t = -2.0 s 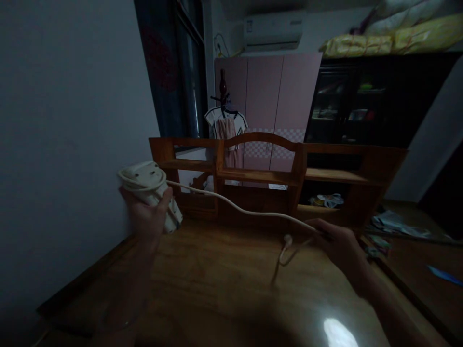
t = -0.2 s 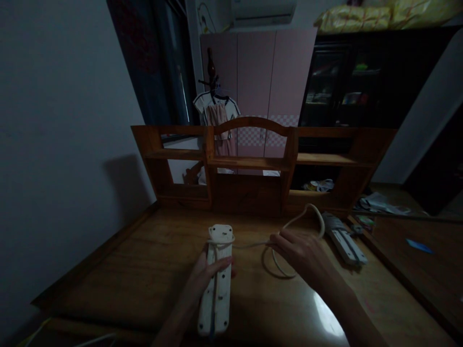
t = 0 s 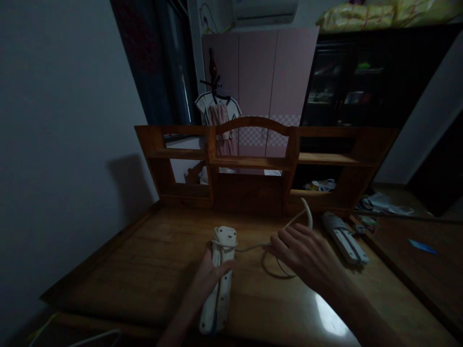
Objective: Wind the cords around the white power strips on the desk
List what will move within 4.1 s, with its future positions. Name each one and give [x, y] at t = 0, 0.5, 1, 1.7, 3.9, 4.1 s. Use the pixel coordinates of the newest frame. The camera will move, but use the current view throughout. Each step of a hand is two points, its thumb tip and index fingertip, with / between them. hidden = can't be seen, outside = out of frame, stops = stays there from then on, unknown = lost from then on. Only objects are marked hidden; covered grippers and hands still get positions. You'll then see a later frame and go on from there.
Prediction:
white power strip with cord: [218, 280] [245, 302] [257, 318] [207, 271] [253, 305] [232, 293]
left hand: [233, 257]/[228, 247] [256, 306]/[262, 283] [250, 331]/[254, 307] [223, 274]/[193, 252] [268, 325]/[249, 294] [245, 287]/[240, 283]
right hand: [275, 245]/[280, 251] [250, 272]/[260, 261] [247, 267]/[251, 258] [228, 242]/[231, 256] unknown

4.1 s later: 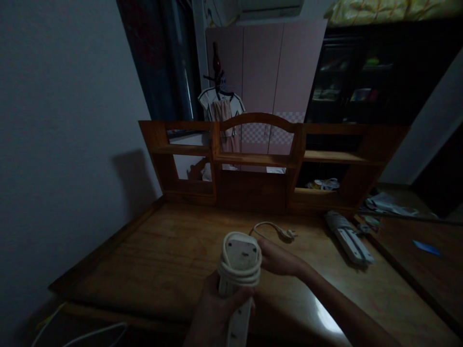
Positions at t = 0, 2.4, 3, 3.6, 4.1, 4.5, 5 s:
white power strip with cord: [238, 289] [224, 291] [217, 285] [231, 283] [235, 278] [219, 268] [200, 267]
right hand: [247, 260]/[252, 268] [254, 264]/[251, 250] [247, 258]/[246, 245] [243, 264]/[254, 246] [247, 256]/[258, 249] [251, 252]/[257, 254] [247, 242]/[248, 238]

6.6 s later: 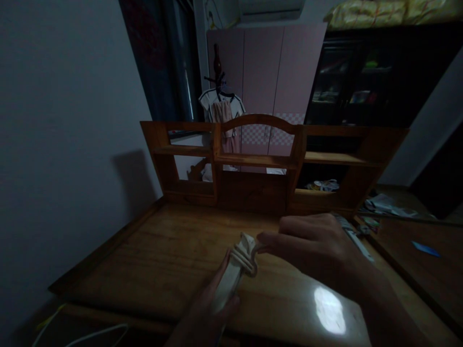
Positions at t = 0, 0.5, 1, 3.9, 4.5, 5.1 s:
white power strip with cord: [233, 278] [291, 324] [215, 287] [258, 286] [255, 280] [262, 290]
right hand: [275, 242]/[264, 240] [249, 256]/[244, 247] [236, 248]/[241, 252] unknown

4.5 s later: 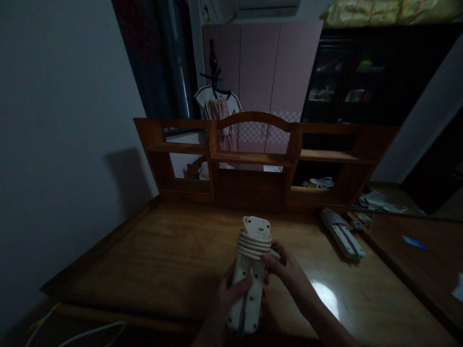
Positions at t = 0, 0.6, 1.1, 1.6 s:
white power strip with cord: [250, 275] [257, 283] [258, 284] [262, 267]
left hand: [252, 274]/[256, 266] [265, 288]/[256, 268] [264, 286]/[258, 270] [273, 276]/[254, 250]
right hand: [265, 257]/[264, 249] [268, 263]/[277, 254] [269, 263]/[278, 255] [275, 258]/[269, 246]

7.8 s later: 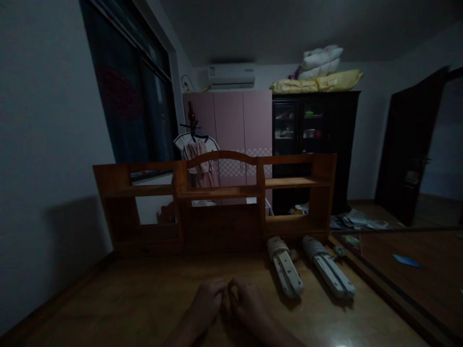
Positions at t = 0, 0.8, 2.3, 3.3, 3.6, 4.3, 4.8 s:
left hand: [221, 293]/[226, 302] [220, 300]/[227, 310] [221, 300]/[229, 309] [222, 300]/[228, 310] [220, 299]/[229, 307] [218, 306]/[225, 315] [220, 307]/[227, 315]
right hand: [231, 293]/[228, 295] [235, 301]/[233, 298] [232, 289]/[232, 308] [232, 288]/[232, 307] unknown

